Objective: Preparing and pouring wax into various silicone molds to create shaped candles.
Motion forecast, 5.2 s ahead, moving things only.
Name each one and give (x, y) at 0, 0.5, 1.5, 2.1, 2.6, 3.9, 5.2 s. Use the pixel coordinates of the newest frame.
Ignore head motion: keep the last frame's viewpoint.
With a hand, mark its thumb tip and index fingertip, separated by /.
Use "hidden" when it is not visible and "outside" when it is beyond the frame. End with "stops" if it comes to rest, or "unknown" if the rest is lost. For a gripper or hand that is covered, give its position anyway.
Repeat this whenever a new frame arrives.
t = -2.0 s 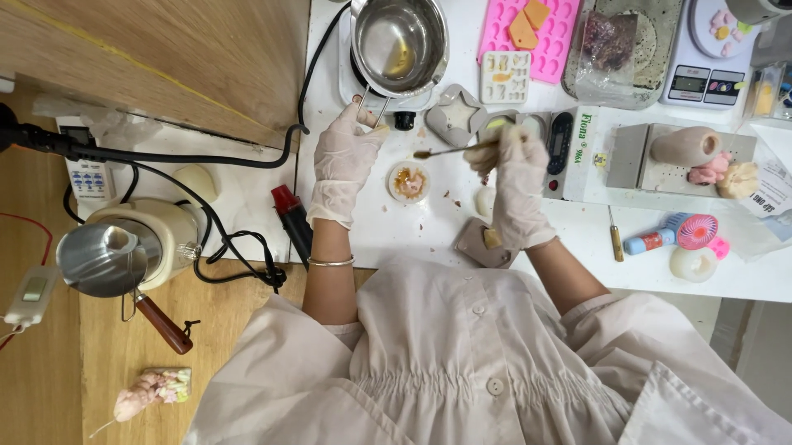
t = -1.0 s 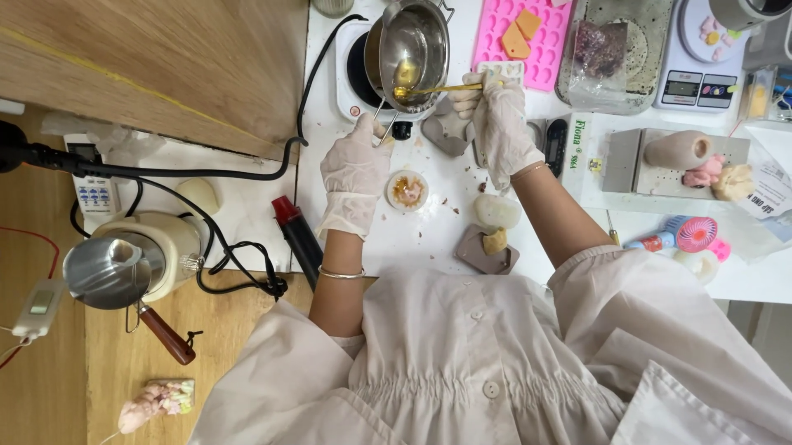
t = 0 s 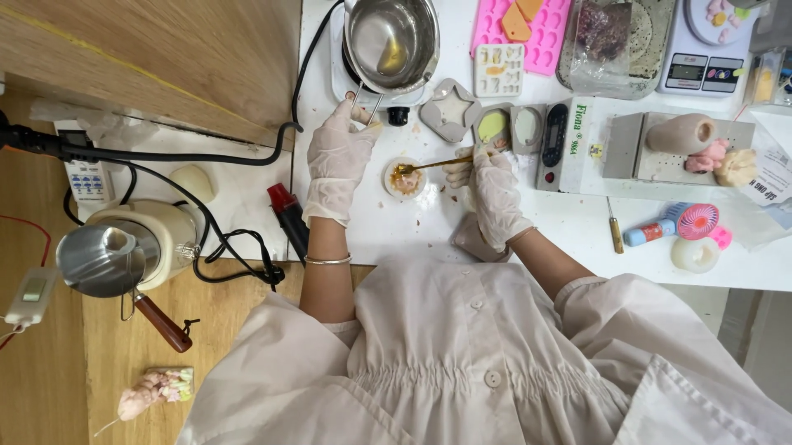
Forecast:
long gold spoon: (445, 162) (448, 162) (442, 56) (445, 84) (441, 165) (460, 122) (456, 108)
right hand: (480, 145)/(460, 156) (477, 144)/(461, 155) (487, 37)/(464, 50) (500, 71)/(478, 78) (481, 143)/(462, 153) (513, 101)/(489, 114) (510, 92)/(487, 101)

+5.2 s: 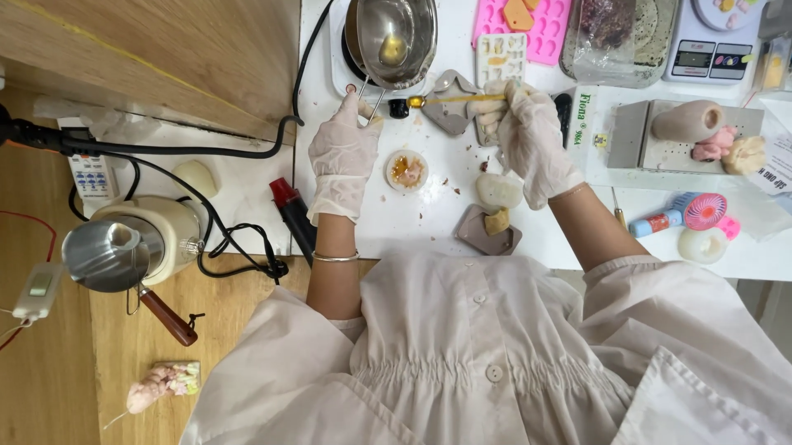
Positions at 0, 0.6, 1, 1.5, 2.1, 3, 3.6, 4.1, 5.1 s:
long gold spoon: (459, 99) (441, 169) (442, 173) (460, 57) (436, 68) (450, 171) (450, 170) (456, 47) (461, 129)
right hand: (515, 81)/(492, 91) (471, 153)/(454, 162) (464, 162)/(449, 168) (516, 48)/(490, 56) (486, 46)/(465, 56) (482, 149)/(465, 161) (479, 152)/(464, 161) (516, 32)/(487, 42) (510, 106)/(488, 118)

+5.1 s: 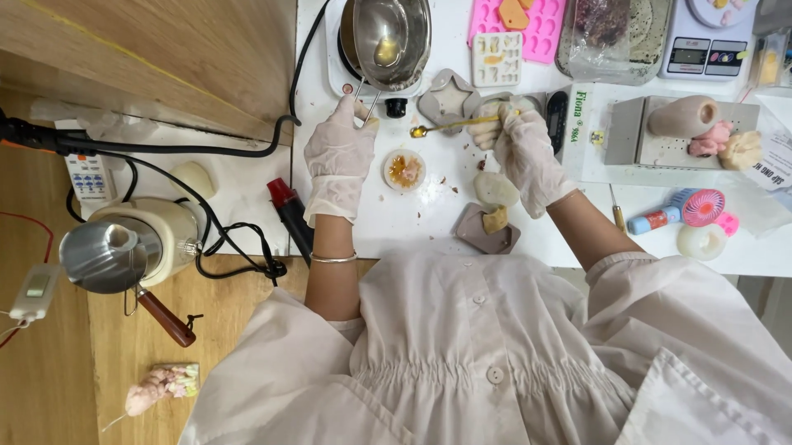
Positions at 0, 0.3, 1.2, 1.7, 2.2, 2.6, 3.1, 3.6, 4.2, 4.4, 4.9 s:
long gold spoon: (459, 124) (453, 164) (448, 160) (445, 33) (436, 64) (458, 134) (457, 157) (455, 157) (454, 41) (441, 35) (447, 64)
right hand: (508, 100)/(485, 112) (484, 139)/(468, 153) (473, 149)/(462, 151) (490, 20)/(465, 29) (489, 48)/(465, 56) (503, 109)/(483, 121) (487, 138)/(471, 147) (479, 145)/(467, 152) (507, 29)/(481, 37) (485, 20)/(462, 28) (501, 49)/(477, 57)

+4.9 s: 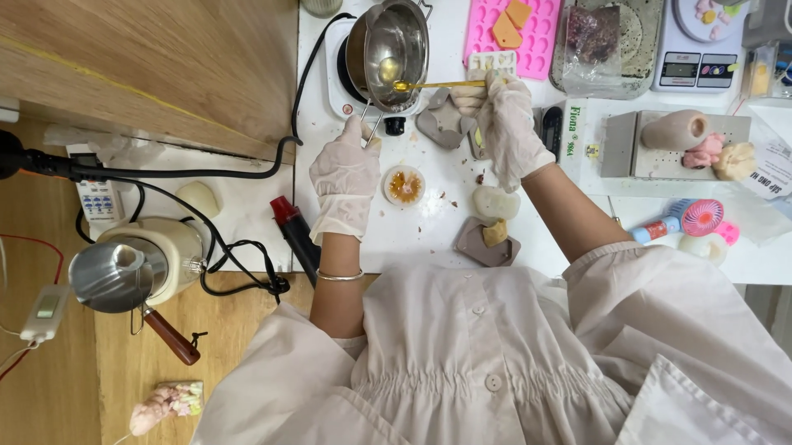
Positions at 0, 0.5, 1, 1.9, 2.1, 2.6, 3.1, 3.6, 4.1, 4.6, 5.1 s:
long gold spoon: (444, 84) (460, 165) (454, 172) (456, 172) (461, 169) (441, 53) (439, 89) (454, 171) (446, 183) (450, 97) (429, 82)
right hand: (496, 69)/(474, 77) (499, 143)/(484, 153) (488, 152)/(471, 164) (488, 149)/(472, 163) (497, 143)/(479, 157) (484, 44)/(462, 50) (491, 73)/(467, 81) (495, 149)/(476, 159) (468, 176)/(456, 177) (508, 83)/(480, 92) (477, 64)/(454, 72)

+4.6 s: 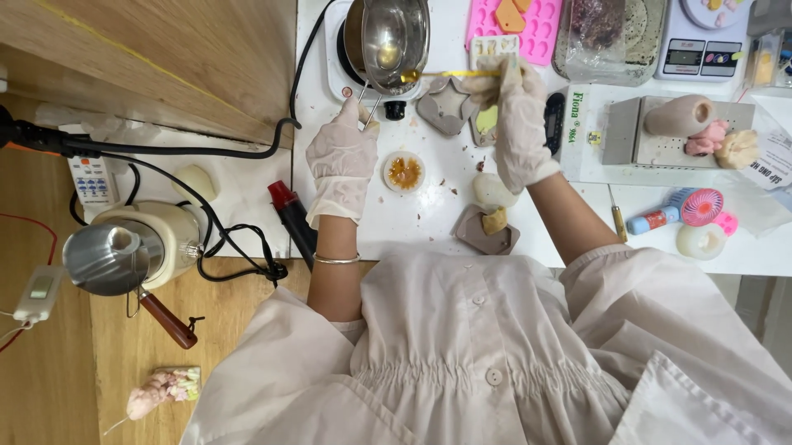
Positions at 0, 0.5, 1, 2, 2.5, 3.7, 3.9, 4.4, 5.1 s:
long gold spoon: (450, 73) (429, 59) (451, 95) (435, 166) (447, 51) (446, 167) (444, 164) (447, 161) (432, 55)
right hand: (511, 59)/(481, 68) (479, 41)/(455, 49) (509, 72)/(484, 83) (455, 166)/(446, 163) (500, 44)/(473, 49) (480, 146)/(462, 157) (470, 152)/(455, 158) (477, 149)/(464, 151) (478, 43)/(455, 47)

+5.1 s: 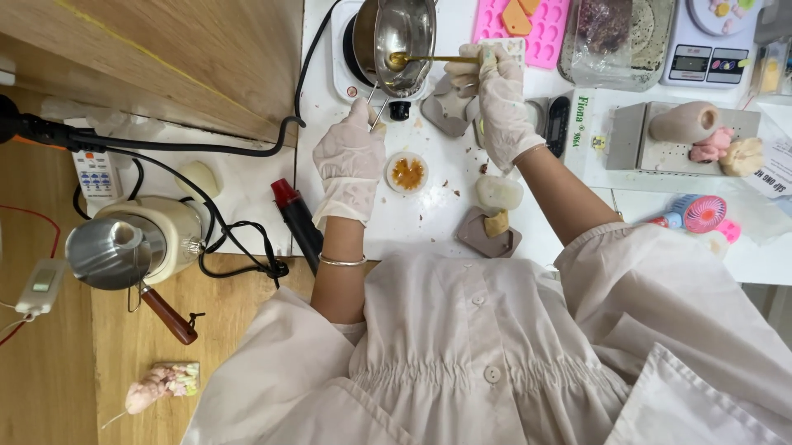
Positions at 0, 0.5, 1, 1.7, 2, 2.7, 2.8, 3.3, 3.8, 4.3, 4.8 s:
steel melting pot with wire handle: (403, 42) (392, 50) (385, 81) (391, 82) (394, 82) (391, 44) (394, 40) (398, 60) (402, 81) (403, 78) (400, 55)
long gold spoon: (439, 58) (456, 83) (449, 173) (444, 169) (458, 98) (433, 32) (432, 34) (443, 43) (447, 160) (441, 180) (459, 13)
right hand: (486, 46)/(463, 50) (517, 70)/(491, 76) (485, 157)/(466, 165) (477, 169)/(464, 164) (529, 71)/(495, 81) (475, 9)/(453, 16) (478, 13)/(456, 20) (508, 18)/(478, 29) (492, 135)/(471, 146) (476, 182)/(469, 178) (495, 2)/outside

